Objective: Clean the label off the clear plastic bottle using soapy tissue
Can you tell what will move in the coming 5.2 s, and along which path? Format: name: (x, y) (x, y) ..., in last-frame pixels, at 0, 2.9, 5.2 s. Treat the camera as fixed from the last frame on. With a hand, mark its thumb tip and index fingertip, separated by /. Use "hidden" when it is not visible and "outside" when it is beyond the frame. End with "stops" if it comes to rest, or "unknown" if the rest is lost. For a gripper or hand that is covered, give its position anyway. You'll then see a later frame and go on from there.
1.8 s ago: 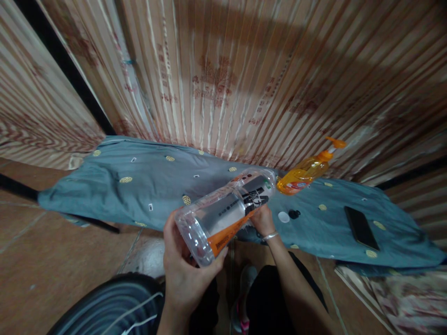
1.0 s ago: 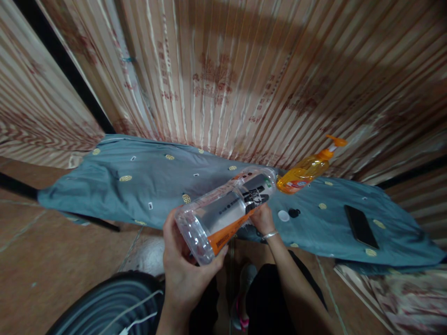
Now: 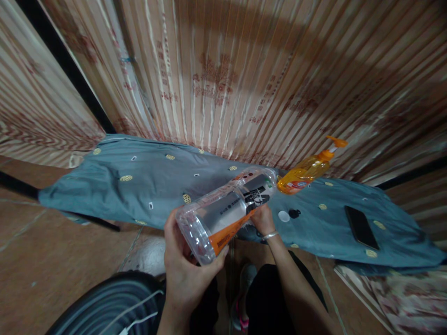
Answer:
left hand: (224, 237)/(190, 209) (223, 240)/(190, 210) (224, 243)/(176, 209)

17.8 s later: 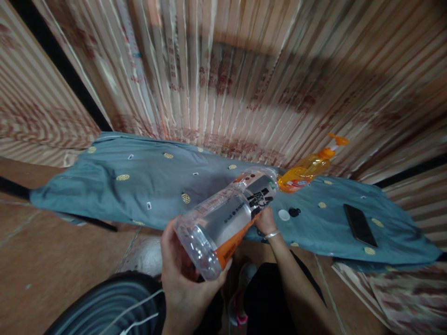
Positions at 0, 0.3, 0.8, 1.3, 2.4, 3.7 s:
left hand: (227, 250)/(185, 218) (226, 250)/(186, 219) (225, 246)/(185, 216) (228, 250)/(188, 217) (229, 246)/(189, 215) (235, 241)/(192, 214)

